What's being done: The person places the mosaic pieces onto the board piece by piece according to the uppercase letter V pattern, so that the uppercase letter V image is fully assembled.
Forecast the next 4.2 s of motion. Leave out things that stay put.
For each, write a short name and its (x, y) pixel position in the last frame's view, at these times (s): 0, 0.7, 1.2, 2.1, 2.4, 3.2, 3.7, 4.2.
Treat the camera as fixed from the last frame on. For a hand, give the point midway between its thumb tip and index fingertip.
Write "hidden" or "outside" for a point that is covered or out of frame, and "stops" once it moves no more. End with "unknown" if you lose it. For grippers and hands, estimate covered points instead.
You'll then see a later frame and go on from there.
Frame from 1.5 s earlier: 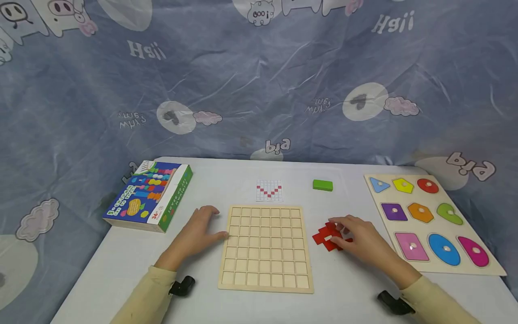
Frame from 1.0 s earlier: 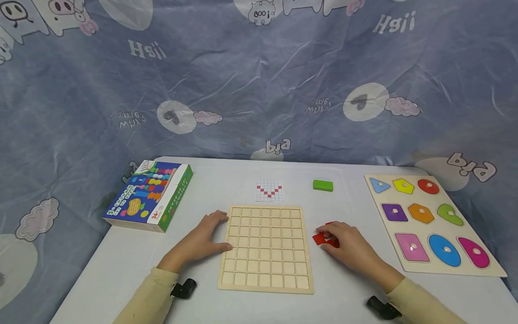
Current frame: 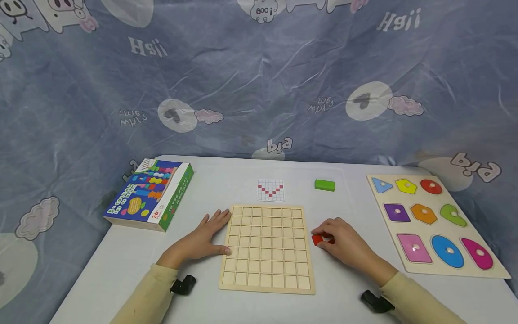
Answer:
red square mosaic tile: (317, 239) (317, 239) (316, 240) (300, 242) (294, 244) (272, 261) (266, 266) (266, 266)
right hand: (321, 240) (321, 241) (319, 237) (306, 241) (299, 244) (278, 259) (272, 266) (271, 268)

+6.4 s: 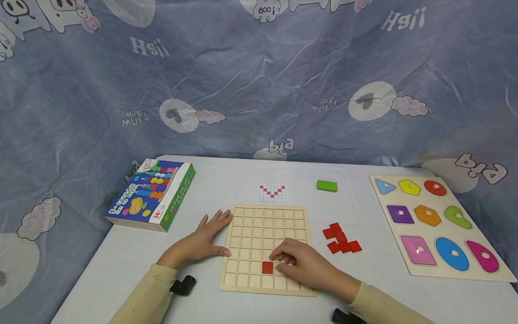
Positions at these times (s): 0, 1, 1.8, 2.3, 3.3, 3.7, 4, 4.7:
red square mosaic tile: (333, 247) hidden (333, 246) (328, 247) (327, 249) (324, 248) (321, 246) (308, 244)
right hand: (280, 264) (313, 249) (337, 247) (332, 247) (330, 252) (329, 247) (327, 246) (314, 245)

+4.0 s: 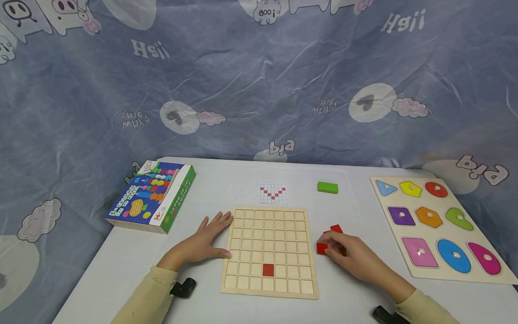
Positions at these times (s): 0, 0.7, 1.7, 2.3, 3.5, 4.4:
red square mosaic tile: (322, 248) (309, 246) (283, 250) (266, 255) (256, 256) (256, 257)
right hand: (328, 248) (315, 247) (288, 251) (271, 256) (263, 258) (262, 258)

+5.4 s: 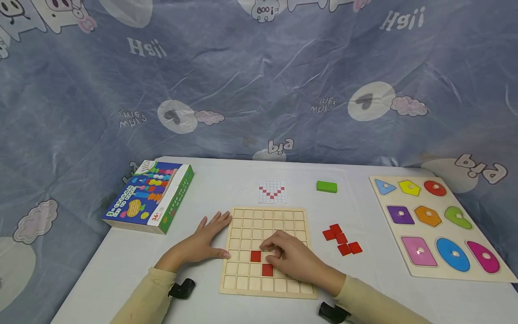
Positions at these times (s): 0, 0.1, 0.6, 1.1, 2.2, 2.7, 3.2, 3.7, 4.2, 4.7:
red square mosaic tile: (329, 235) (329, 235) (329, 235) hidden (327, 236) (321, 240) (323, 242) (321, 243) (317, 240) (307, 241)
right hand: (270, 255) (272, 255) (289, 250) (309, 243) (330, 236) (327, 242) (327, 244) (324, 246) (322, 240) (313, 243)

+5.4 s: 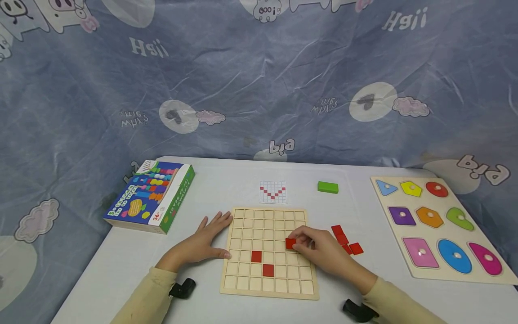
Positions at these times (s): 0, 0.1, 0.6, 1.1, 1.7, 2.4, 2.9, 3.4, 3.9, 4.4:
red square mosaic tile: (291, 243) (287, 244) (270, 244) (254, 243) (248, 243) stops
right hand: (297, 244) (294, 244) (275, 245) (260, 243) (254, 242) (252, 245) (251, 245) (251, 244) (254, 242) (262, 243)

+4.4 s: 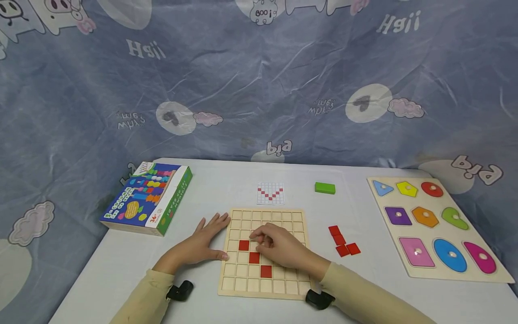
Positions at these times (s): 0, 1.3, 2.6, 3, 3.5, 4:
red square mosaic tile: (334, 230) (334, 230) (334, 230) (330, 229) (319, 234) (318, 236)
right hand: (259, 244) (303, 240) (339, 230) (336, 231) (325, 235) (323, 237)

